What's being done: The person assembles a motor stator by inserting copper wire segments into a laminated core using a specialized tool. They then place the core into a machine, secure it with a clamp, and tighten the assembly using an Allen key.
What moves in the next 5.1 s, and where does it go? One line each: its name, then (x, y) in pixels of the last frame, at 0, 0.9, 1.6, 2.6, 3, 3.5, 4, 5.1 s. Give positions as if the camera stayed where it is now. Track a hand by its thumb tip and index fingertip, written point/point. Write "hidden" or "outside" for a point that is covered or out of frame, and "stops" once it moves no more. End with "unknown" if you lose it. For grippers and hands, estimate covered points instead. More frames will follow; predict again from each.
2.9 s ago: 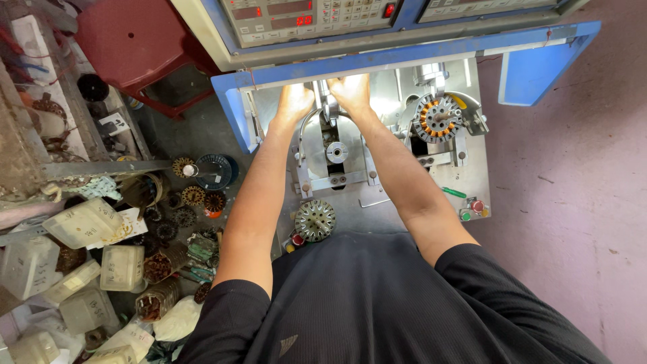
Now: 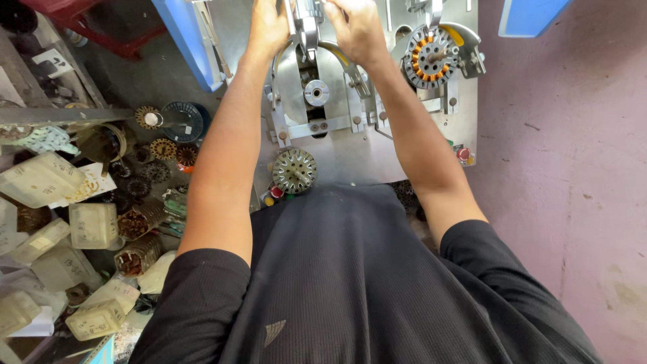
unwound laminated stator core with shaft: (294, 170) (294, 170) (294, 170) (298, 162) (293, 164) (302, 152) (313, 97) (357, 176)
left hand: outside outside (286, 17)/outside (330, 172)/(322, 164) (319, 170)/(309, 164) (309, 167)/(300, 160) (317, 129)/(306, 124) (344, 198)/(343, 185)
right hand: (330, 5)/(325, 2) outside (342, 38)/(339, 38) (400, 138)/(400, 134) (419, 84)/(440, 60) (335, 144)/(336, 126) (323, 105)/(330, 92) (344, 163)/(319, 159)

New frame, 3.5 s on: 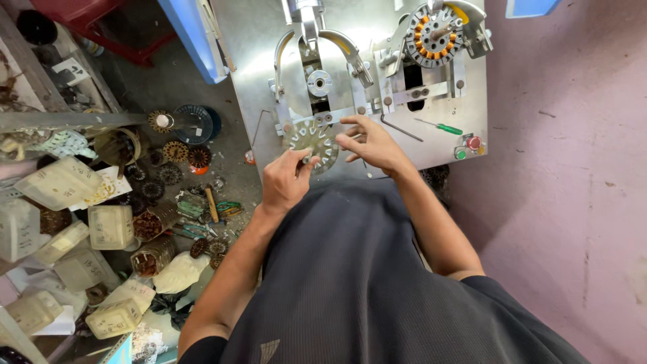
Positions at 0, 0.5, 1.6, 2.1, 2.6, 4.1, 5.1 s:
unwound laminated stator core with shaft: (310, 148) (320, 93) (363, 166) (371, 193) (368, 190) (324, 75) (322, 76)
left hand: (316, 160)/(306, 153) (322, 121)/(312, 117) (347, 182)/(345, 167) (379, 217)/(361, 201) (373, 212)/(357, 188) (326, 84)/(321, 59) (332, 110)/(318, 66)
right hand: (342, 137)/(343, 119) (329, 99)/(336, 86) (350, 152)/(324, 150) (353, 196)/(325, 197) (348, 186)/(322, 185) (333, 76)/(342, 45) (332, 92)/(340, 58)

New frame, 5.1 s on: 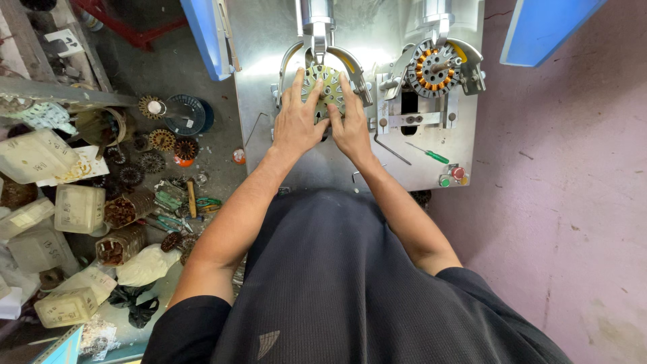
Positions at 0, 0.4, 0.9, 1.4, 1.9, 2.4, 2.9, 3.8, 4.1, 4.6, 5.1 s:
small silver Allen key: (356, 175) (358, 189) (336, 151) (345, 137) (347, 127) (347, 122) (349, 121) (352, 123) (350, 121) (352, 121) (341, 126)
left hand: (328, 123)/(321, 80) (335, 125)/(325, 82) (323, 136)/(327, 133) (326, 109)/(325, 104) (326, 110)/(323, 102) (328, 113)/(325, 102) (337, 116)/(336, 107) (350, 115)/(314, 68) (351, 114)/(314, 68) (350, 115)/(315, 69) (323, 114)/(319, 110)
right hand: (331, 105)/(344, 75) (358, 184)/(353, 175) (346, 142)/(344, 136) (343, 140)/(343, 134) (342, 140)/(343, 133) (355, 124)/(347, 131) (347, 130)/(349, 135) (349, 131)/(349, 140) (350, 129)/(347, 138) (351, 127)/(346, 139) (344, 139)/(339, 147)

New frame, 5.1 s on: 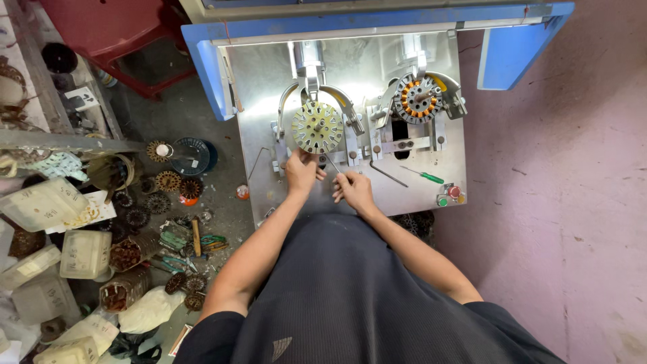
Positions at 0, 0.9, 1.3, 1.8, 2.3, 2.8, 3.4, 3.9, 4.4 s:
small silver Allen key: (333, 165) (324, 169) (323, 171) (324, 170) (317, 170) (319, 166) (341, 192) stops
left hand: (317, 153)/(313, 150) (313, 145)/(317, 147) (313, 146)/(315, 149) (314, 149)/(317, 147) (314, 147)/(317, 148) (311, 149)/(314, 149) (334, 159)/(286, 125) stops
right hand: (338, 175)/(335, 183) (328, 168)/(329, 181) (325, 170)/(334, 186) (322, 169)/(325, 194) (318, 171)/(322, 189) (317, 166)/(323, 182) (347, 202)/(363, 203) (322, 147)/(323, 136) (321, 129)/(311, 122)

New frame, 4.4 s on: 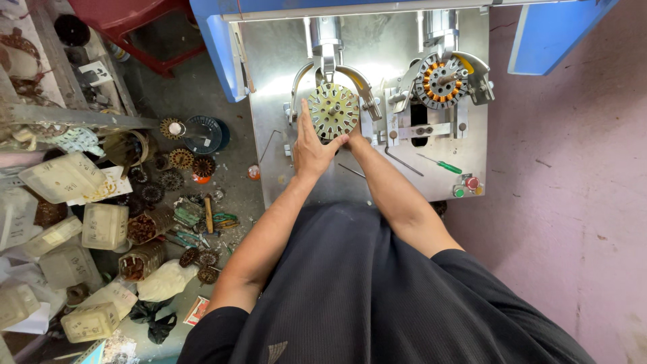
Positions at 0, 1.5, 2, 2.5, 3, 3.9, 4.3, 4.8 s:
unwound laminated stator core with shaft: (333, 111) (333, 110) (342, 98) stops
left hand: (348, 137)/(299, 99) (350, 137)/(304, 96) (354, 143)/(311, 102) (323, 179)/(307, 166) (313, 188)/(300, 190) (301, 196)/(294, 186) (295, 194)/(287, 186) (303, 187)/(297, 172)
right hand: (336, 106)/(327, 98) (333, 107)/(327, 99) (394, 161)/(397, 151) (479, 169)/(481, 170) (481, 173)/(484, 174) (450, 167)/(455, 168) (396, 171)/(398, 170) (379, 166)/(381, 166)

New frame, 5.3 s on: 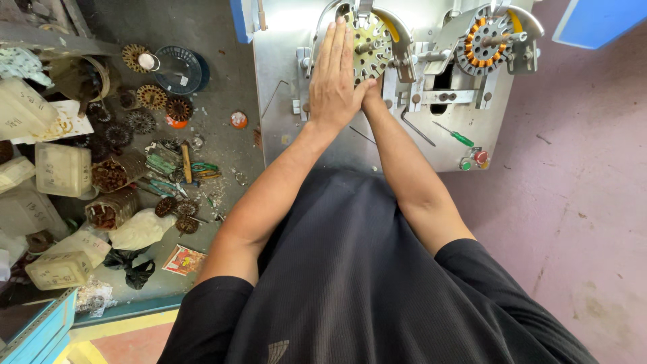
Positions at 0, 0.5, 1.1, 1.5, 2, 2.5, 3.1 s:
left hand: (375, 80)/(348, 23) (378, 75)/(350, 18) (376, 76)/(358, 32) (338, 24)/(331, 7) (320, 157)/(318, 152) (291, 177)/(284, 166) (292, 172)/(280, 162)
right hand: (350, 61)/(351, 47) (346, 57)/(344, 40) (344, 68)/(354, 45) (356, 124)/(364, 108) (355, 95)/(344, 91) (362, 128)/(352, 129) (359, 128)/(350, 131)

